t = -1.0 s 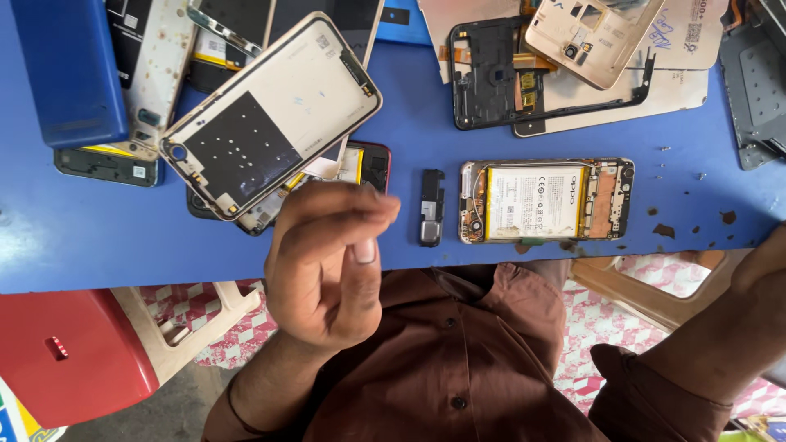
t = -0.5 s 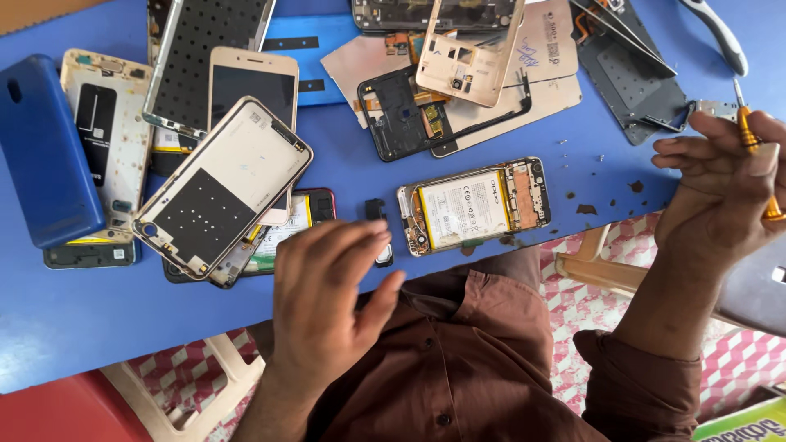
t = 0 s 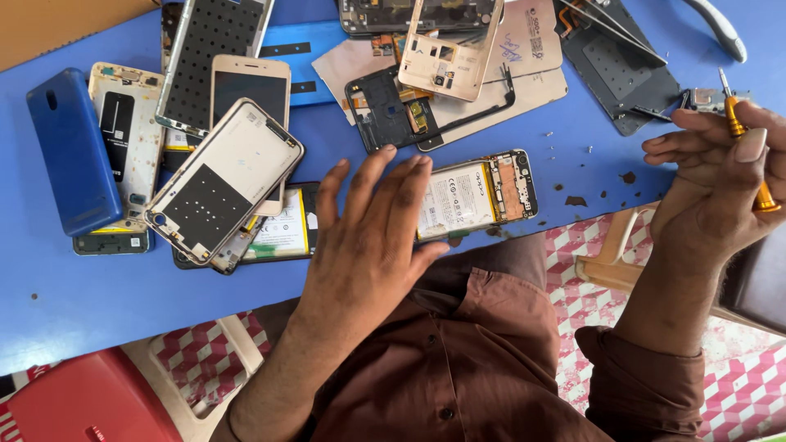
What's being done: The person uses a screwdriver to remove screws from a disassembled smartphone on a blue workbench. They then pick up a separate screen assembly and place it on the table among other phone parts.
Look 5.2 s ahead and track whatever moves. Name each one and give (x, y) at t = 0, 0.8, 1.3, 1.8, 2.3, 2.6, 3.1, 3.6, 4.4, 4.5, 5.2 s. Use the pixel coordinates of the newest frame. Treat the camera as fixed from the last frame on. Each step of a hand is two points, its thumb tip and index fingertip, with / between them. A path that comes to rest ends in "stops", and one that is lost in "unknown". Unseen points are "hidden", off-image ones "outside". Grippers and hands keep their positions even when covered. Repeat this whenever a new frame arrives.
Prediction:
orange precision screwdriver: (744, 147) (751, 143) (743, 136) (610, 167) (463, 41) (477, 57) (492, 91) (747, 131) (610, 107) (558, 113) (235, 105)
opened smartphone with white battery and copper shield: (464, 196) (441, 184) (435, 183) (416, 182) stops
phone back cover with white and black interior: (225, 180) (225, 180) (225, 180) (233, 174) (225, 164) (187, 153) (159, 154) (209, 160) (193, 148) (173, 151) (125, 176)
gold phone housing frame: (451, 39) (451, 39) (451, 39) (451, 39) outside outside outside (590, 4) stops
black plastic phone midframe: (427, 104) (427, 104) (427, 104) (427, 104) (427, 104) (427, 104) (464, 94) (645, 86) (548, 47) (531, 32) (531, 32)
gold-bezel screen assembly: (250, 104) (250, 104) (250, 104) (250, 104) (250, 104) (250, 104) (250, 104) (250, 104) (250, 104) (250, 104) (221, 143)
left hand: (446, 255)/(420, 163) (430, 238)/(403, 145) (430, 241)/(389, 166) (228, 238)/(119, 192) (194, 241)/(58, 200) (171, 225)/(31, 200) (160, 223)/(54, 205) (195, 200)/(113, 180) (193, 187)/(107, 167) (166, 188)/(84, 178) (132, 230)/(75, 203)
right hand: (755, 142)/(729, 126) (764, 151)/(736, 128) (733, 142)/(720, 113) (547, 135)/(569, 83) (426, 90)/(408, 64) (417, 129)/(413, 71) (446, 116)/(432, 102) (636, 97)/(654, 89) (525, 125)/(535, 91) (467, 131)/(472, 97) (188, 206)/(186, 66)

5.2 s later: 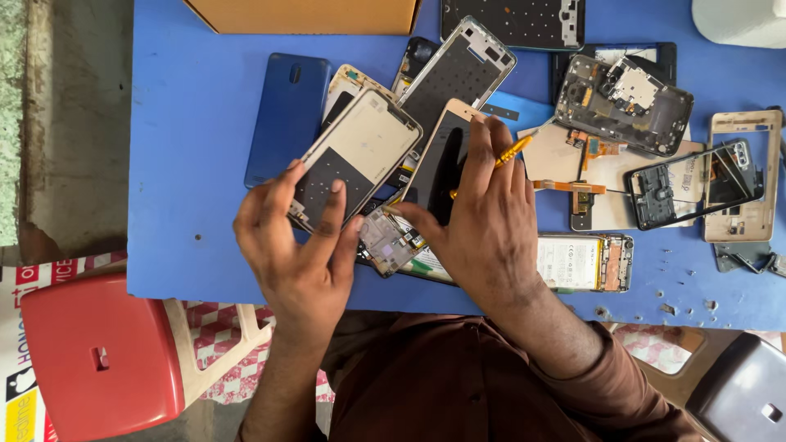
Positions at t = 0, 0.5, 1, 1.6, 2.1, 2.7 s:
orange precision screwdriver: (500, 160) (534, 157) (648, 187) (664, 214) (644, 230) (625, 225)
gold-bezel screen assembly: (442, 169) (472, 150) (577, 204) (589, 227) (596, 251) (578, 250)
left hand: (362, 216)/(343, 183) (363, 214)/(344, 179) (380, 218)/(358, 185) (437, 232)/(422, 200) (558, 271)/(550, 182) (535, 272)/(527, 191)
right hand: (397, 210)/(482, 118) (448, 204)/(501, 125) (680, 217)/(625, 204) (708, 243)/(641, 225) (718, 250)/(620, 249) (699, 242)/(610, 241)

